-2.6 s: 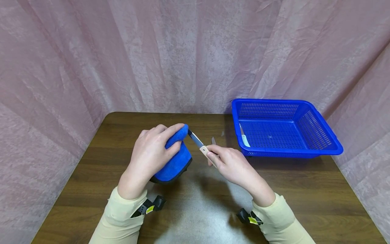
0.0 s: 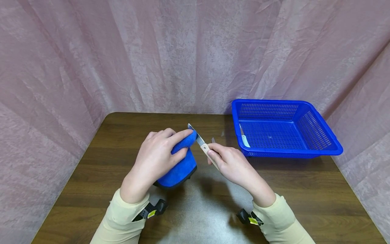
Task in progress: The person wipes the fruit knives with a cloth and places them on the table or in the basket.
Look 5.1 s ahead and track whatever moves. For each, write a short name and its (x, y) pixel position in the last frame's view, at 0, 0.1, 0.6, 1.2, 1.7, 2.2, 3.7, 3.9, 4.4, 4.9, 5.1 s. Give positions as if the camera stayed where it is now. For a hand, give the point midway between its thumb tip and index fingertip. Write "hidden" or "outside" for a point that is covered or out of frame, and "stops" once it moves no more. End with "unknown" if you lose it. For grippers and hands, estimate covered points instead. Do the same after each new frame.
blue cloth: (180, 163) (180, 162) (176, 159) (173, 155) (173, 155) (173, 160) (181, 172) (181, 173) stops
pink-handled fruit knife: (205, 148) (205, 148) (203, 149) (203, 150) (208, 147) (221, 141) (263, 126) (262, 129) (259, 134) (257, 136) (256, 137)
left hand: (188, 139) (187, 138) (182, 134) (177, 131) (177, 131) (178, 137) (186, 149) (187, 151) stops
right hand: (205, 155) (205, 155) (204, 156) (203, 157) (207, 152) (219, 144) (261, 129) (259, 132) (257, 137) (255, 141) (254, 143)

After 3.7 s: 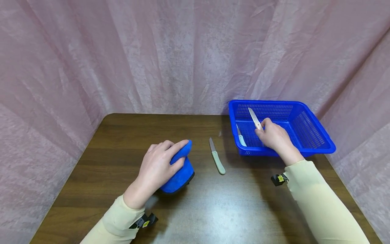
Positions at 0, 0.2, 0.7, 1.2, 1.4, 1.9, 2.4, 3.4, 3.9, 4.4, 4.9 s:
pink-handled fruit knife: (258, 125) (258, 128) (255, 133) (253, 136) stops
right hand: (257, 129) (256, 132) (253, 137) (251, 141) (251, 142) (250, 142) (248, 130) (237, 133) (231, 137) (223, 144) (213, 154)

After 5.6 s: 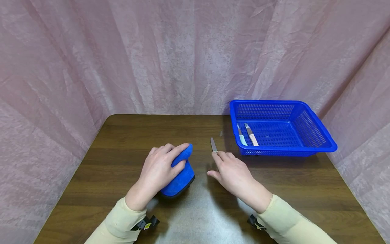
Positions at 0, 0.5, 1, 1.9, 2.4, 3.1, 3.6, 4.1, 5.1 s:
blue cloth: (180, 173) (180, 174) (181, 174) (181, 175) (181, 170) (182, 156) (185, 159) (187, 164) (186, 165)
green-handled fruit knife: (216, 152) (216, 154) (215, 155) (211, 157) (210, 155) (207, 146) stops
left hand: (185, 151) (186, 153) (186, 153) (187, 154) (187, 148) (188, 134) (192, 137) (195, 143) (194, 143)
right hand: (209, 163) (212, 165) (214, 165) (215, 163) (211, 162) (202, 153) (203, 152) (205, 155) (204, 155)

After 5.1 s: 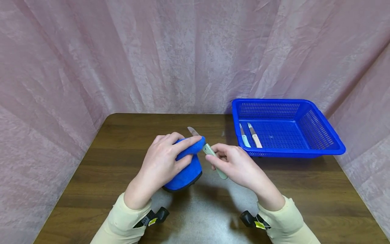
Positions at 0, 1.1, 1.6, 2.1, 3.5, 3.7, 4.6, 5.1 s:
blue cloth: (185, 167) (184, 165) (183, 164) stops
left hand: (194, 145) (192, 142) (192, 141) (191, 141) stops

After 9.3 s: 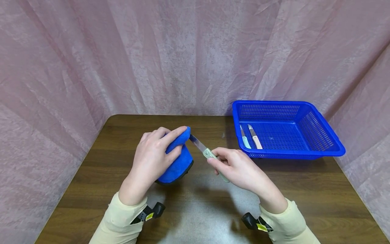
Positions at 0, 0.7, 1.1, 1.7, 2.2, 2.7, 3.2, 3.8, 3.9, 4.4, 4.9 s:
blue cloth: (177, 159) (186, 170) (185, 169) (183, 167) (184, 167) (182, 164) (178, 160) (176, 158) (176, 158) (177, 158) (180, 163)
green-handled fruit knife: (207, 153) (209, 152) (208, 152) (208, 153) (208, 153) (208, 153) (208, 153) (211, 149) stops
left hand: (183, 136) (195, 147) (194, 146) (192, 144) (192, 144) (189, 141) (183, 137) (181, 135) (181, 135) (181, 135) (187, 139)
right hand: (206, 161) (207, 160) (207, 160) (206, 161) (207, 161) (207, 161) (207, 162) (209, 157) (210, 155) (210, 149) (211, 150)

